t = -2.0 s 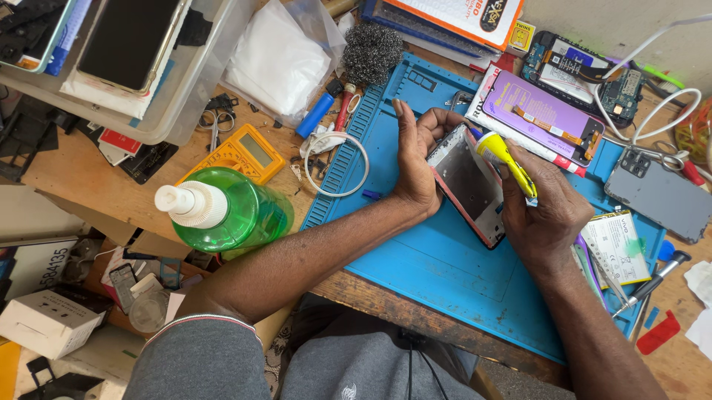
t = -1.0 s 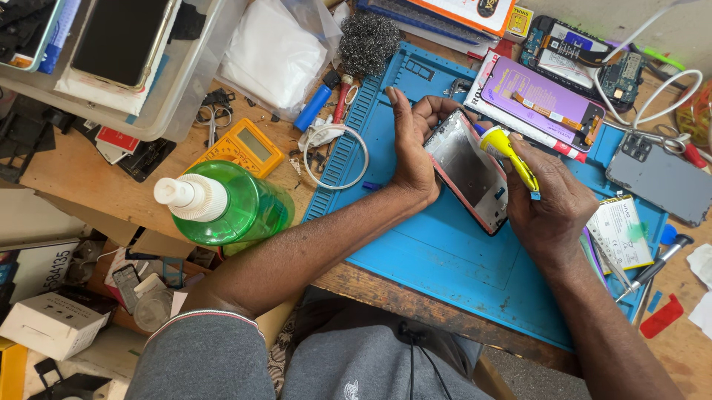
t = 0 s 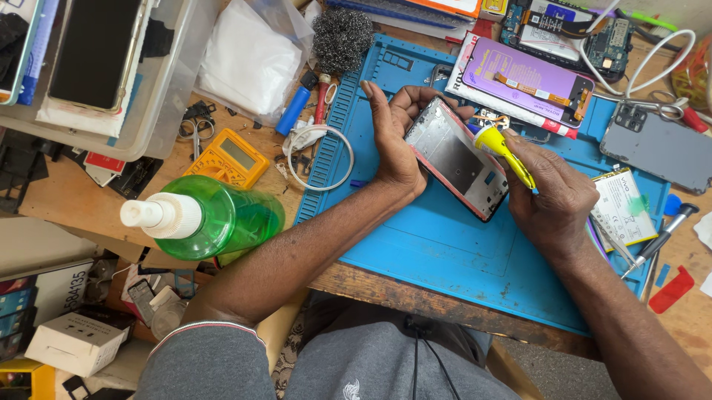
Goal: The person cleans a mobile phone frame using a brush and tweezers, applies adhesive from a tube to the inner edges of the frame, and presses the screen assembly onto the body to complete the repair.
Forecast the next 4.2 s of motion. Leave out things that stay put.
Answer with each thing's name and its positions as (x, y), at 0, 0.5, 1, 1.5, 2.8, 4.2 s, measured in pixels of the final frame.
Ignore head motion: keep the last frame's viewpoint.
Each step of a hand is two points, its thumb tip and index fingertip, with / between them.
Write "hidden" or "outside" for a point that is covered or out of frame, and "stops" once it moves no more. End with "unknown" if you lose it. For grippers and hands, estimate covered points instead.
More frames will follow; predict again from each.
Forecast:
yellow glue tube: (503, 153) (511, 163) (519, 170) (528, 178) (547, 201) (531, 222)
right hand: (504, 158)/(510, 137) (512, 165)/(518, 145) (518, 172)/(528, 155) (525, 180)/(536, 165) (546, 203)/(558, 193) (531, 228)/(540, 215)

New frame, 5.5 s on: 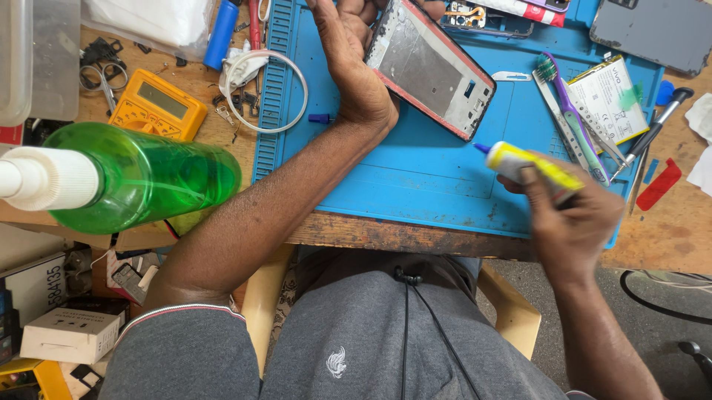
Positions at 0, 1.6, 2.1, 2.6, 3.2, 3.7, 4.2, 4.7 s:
red-edged phone frame: (431, 69) (450, 128) stops
yellow glue tube: (532, 170) (613, 134) (602, 40) (570, 45) (571, 48) (572, 49) (573, 50) (591, 62)
small blue glue cap: (319, 118) (356, 92) outside (475, 14) (477, 19) (479, 20) (477, 22) hidden
left hand: (309, 3)/outside (370, 95)/(372, 77) outside (471, 22)/(478, 14) (469, 25)/(477, 15) (470, 27)/(479, 17) (473, 29)/(480, 20) (479, 34)/(480, 35)
right hand: (528, 167)/(533, 157) (613, 141)/(612, 123) (636, 33)/(593, 30) (599, 32)/(560, 22) (598, 34)/(558, 28) (598, 37)/(559, 30) (598, 39)/(560, 31) (598, 55)/(584, 51)

